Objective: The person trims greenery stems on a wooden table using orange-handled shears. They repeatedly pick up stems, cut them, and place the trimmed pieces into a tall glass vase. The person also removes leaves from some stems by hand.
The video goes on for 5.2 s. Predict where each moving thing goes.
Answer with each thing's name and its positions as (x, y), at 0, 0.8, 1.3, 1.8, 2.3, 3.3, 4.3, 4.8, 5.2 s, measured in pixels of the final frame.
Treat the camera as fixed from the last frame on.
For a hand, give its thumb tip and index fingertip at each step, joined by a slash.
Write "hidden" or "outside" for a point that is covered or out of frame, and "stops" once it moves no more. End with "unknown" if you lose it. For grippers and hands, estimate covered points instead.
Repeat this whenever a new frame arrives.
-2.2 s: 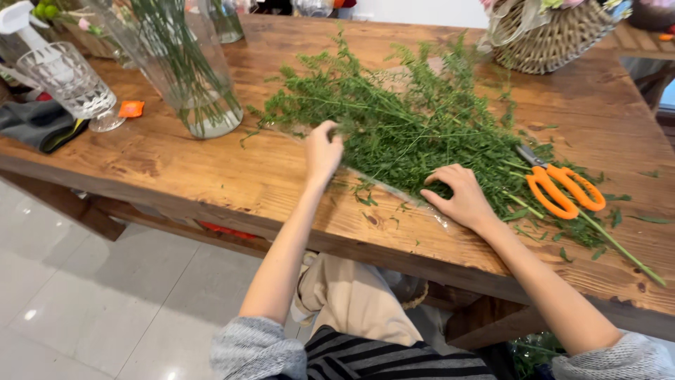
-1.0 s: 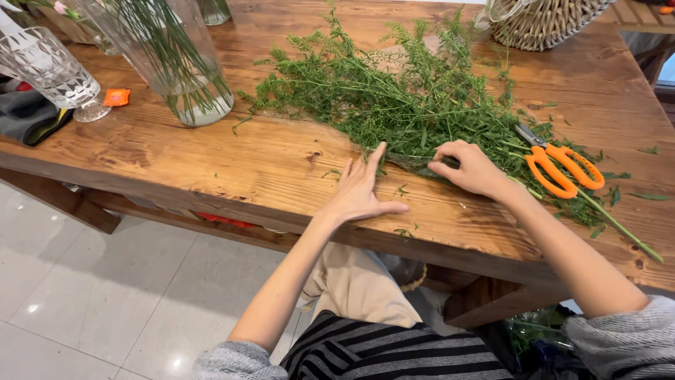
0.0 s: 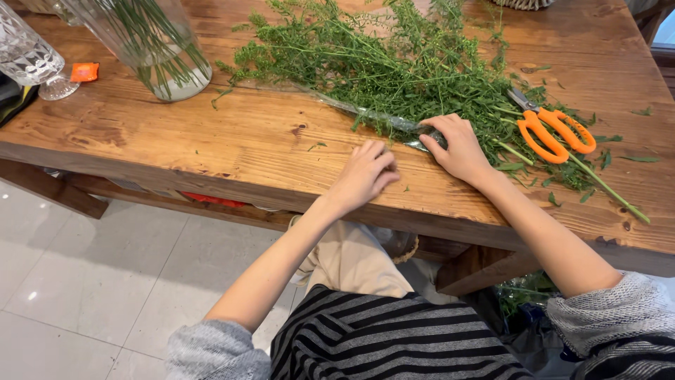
long branching leafy stem: (454, 84) (454, 84) (454, 84) (425, 80) (441, 84) (441, 84) outside (472, 54) (489, 6)
feathery green stem: (432, 40) (432, 40) (432, 40) (432, 40) (432, 40) (432, 40) (432, 40) (455, 70) (466, 15)
left hand: (400, 179)/(391, 171) (377, 53)/(370, 44) (340, 91)/(330, 87) (362, 100)/(353, 63) (376, 125)/(372, 100) (360, 119)/(377, 121) stops
right hand: (422, 139)/(421, 126) (415, 151)/(413, 143) (438, 103)/(443, 46) (393, 96)/(399, 97) (484, 82)/(491, 60) (515, 75)/(508, 68) (520, 11)/(513, 17) (491, 105)/(498, 99) (524, 22)/(527, 15)

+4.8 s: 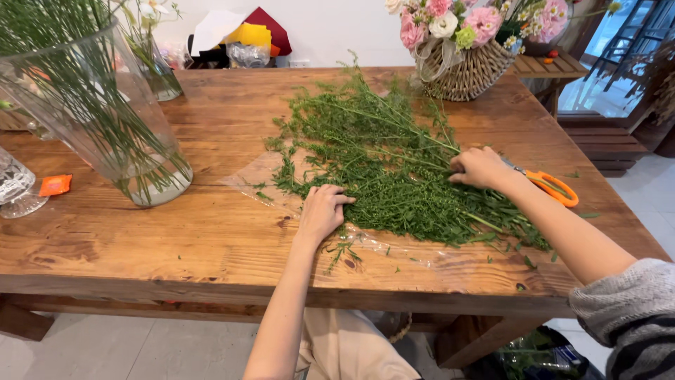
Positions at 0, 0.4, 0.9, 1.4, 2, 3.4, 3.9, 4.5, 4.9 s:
long branching leafy stem: (427, 142) (434, 109) (433, 84) (427, 63) (354, 132) (390, 109) (383, 117) (359, 121) (361, 113)
feathery green stem: (417, 156) (418, 118) (417, 95) (425, 136) stops
left hand: (339, 204)/(353, 206) (339, 205)/(352, 206) (346, 204)/(353, 202) (349, 201)/(354, 190) (346, 183)/(346, 181) (371, 97)/(377, 103) (365, 98)/(372, 103) (336, 107)/(342, 111) (336, 102)/(348, 107)
right hand: (451, 179)/(455, 173) (462, 116)/(463, 112) (489, 86)/(486, 90) (472, 100)/(461, 105) (376, 147)/(369, 151) (425, 137)/(435, 160) (441, 162)/(445, 167) (455, 166)/(462, 142) (429, 172)/(420, 182)

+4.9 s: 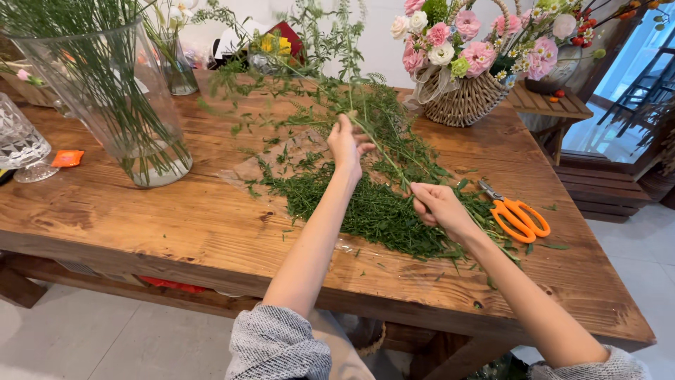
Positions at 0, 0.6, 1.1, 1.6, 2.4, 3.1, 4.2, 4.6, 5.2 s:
left hand: (338, 113)/(349, 119) (352, 126)/(357, 143) (350, 121)/(360, 138) (367, 129)/(369, 149) (360, 125)/(358, 129) (350, 122)/(348, 127) (339, 117)/(338, 122) (345, 117)/(343, 123) (343, 122)/(341, 130)
right hand: (414, 186)/(406, 195) (419, 183)/(408, 184) (414, 185)/(402, 193) (406, 181)/(395, 193) (386, 176)/(388, 168) (418, 200)/(412, 195) (431, 204)/(419, 211) (450, 203)/(456, 224) (520, 221)/(524, 208)

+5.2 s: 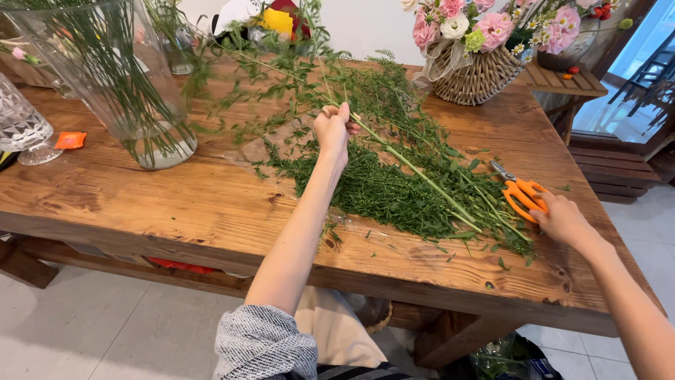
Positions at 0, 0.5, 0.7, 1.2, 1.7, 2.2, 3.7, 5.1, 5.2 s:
orange-handled shears: (522, 193) (496, 176) (451, 191) (436, 199) (436, 186) (428, 175) (455, 188) stops
long branching leafy stem: (350, 114) (346, 118) (345, 125) (347, 123) (357, 127) (365, 136) (378, 174) stops
left hand: (346, 105)/(343, 114) (345, 112)/(338, 115) (339, 114)/(340, 119) (341, 114)/(342, 119) (359, 121)/(359, 125) (369, 135)/(369, 139) (310, 122)/(311, 108) (266, 172)/(270, 174) (264, 172)/(270, 177)
right hand: (531, 209)/(535, 195) (495, 196)/(490, 165) (442, 204)/(435, 175) (425, 208)/(419, 188) (439, 193)/(430, 170) (434, 188)/(424, 160) (453, 199)/(448, 191) (264, 185)/(263, 194) (269, 191)/(270, 200)

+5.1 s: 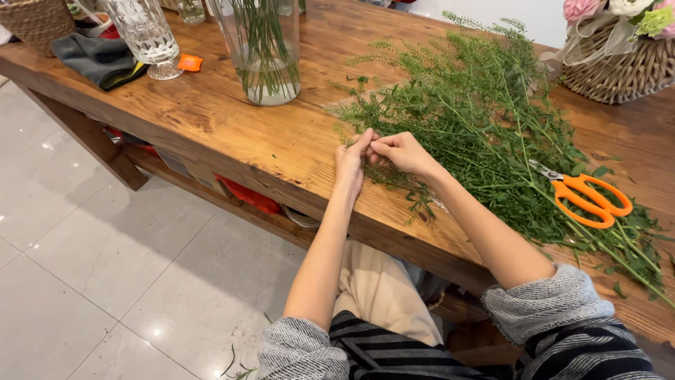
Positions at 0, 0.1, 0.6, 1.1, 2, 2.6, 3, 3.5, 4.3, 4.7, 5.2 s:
left hand: (373, 130)/(375, 133) (372, 129)/(374, 136) (344, 119)/(370, 121) (362, 127)/(381, 129) (348, 131)/(369, 129) (362, 127)/(377, 129) (396, 144)/(398, 146) (397, 140)/(399, 136) (407, 147)/(408, 153) (384, 138)/(388, 147) (396, 141)/(398, 149)
right hand: (370, 143)/(366, 152) (374, 149)/(373, 159) (422, 143)/(414, 150) (379, 160)/(386, 153) (418, 171)/(411, 156) (402, 175)/(404, 168) (402, 163)/(406, 165) (429, 166)/(433, 168) (423, 161)/(425, 164) (464, 179)/(472, 181) (527, 146)/(522, 140)

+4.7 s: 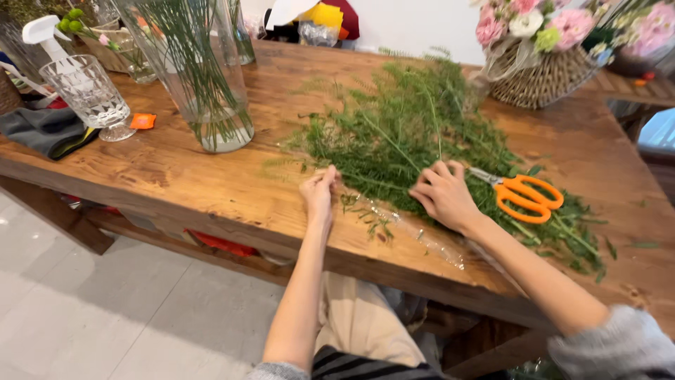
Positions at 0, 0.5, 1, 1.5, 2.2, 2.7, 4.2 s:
thin green sprig: (437, 129) (437, 129) (433, 78) (432, 76) (420, 62) (457, 56) (448, 44)
left hand: (334, 166)/(339, 174) (345, 168)/(349, 174) (395, 147)/(395, 148) (371, 38)/(380, 40) (399, 66)/(398, 57) (398, 16)/(393, 22) (437, 13)/(432, 17)
right hand: (411, 193)/(419, 194) (457, 156)/(454, 151) (446, 122)/(440, 115) (447, 95)/(421, 101) (427, 84)/(415, 88) (457, 107)/(446, 109) (425, 86)/(429, 79)

